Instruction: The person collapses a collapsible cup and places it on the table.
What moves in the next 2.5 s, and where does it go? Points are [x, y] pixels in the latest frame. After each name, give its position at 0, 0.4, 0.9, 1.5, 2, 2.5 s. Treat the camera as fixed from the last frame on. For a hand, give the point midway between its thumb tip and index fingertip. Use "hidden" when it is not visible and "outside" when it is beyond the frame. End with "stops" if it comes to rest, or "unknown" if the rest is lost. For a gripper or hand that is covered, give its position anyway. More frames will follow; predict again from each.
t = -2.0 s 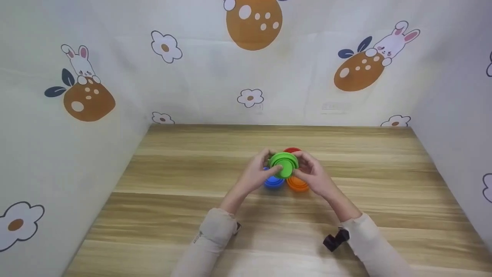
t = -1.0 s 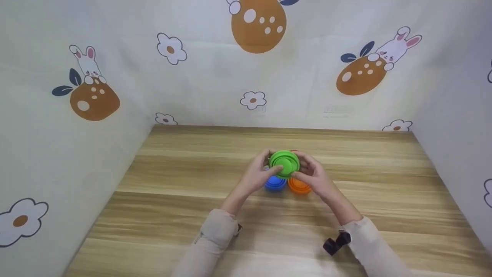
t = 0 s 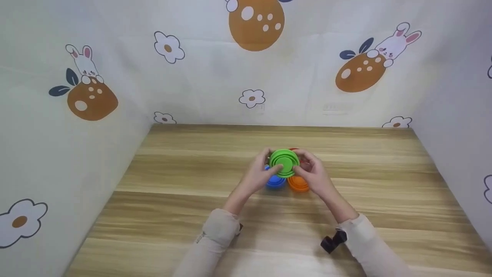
green collapsible cup: [284, 163] [278, 160] [277, 157] [277, 152] [270, 150] [265, 154]
left hand: [278, 163] [273, 161] [272, 158] [264, 153] [258, 151] [254, 153]
right hand: [289, 163] [286, 159] [287, 158] [285, 154] [278, 152] [270, 156]

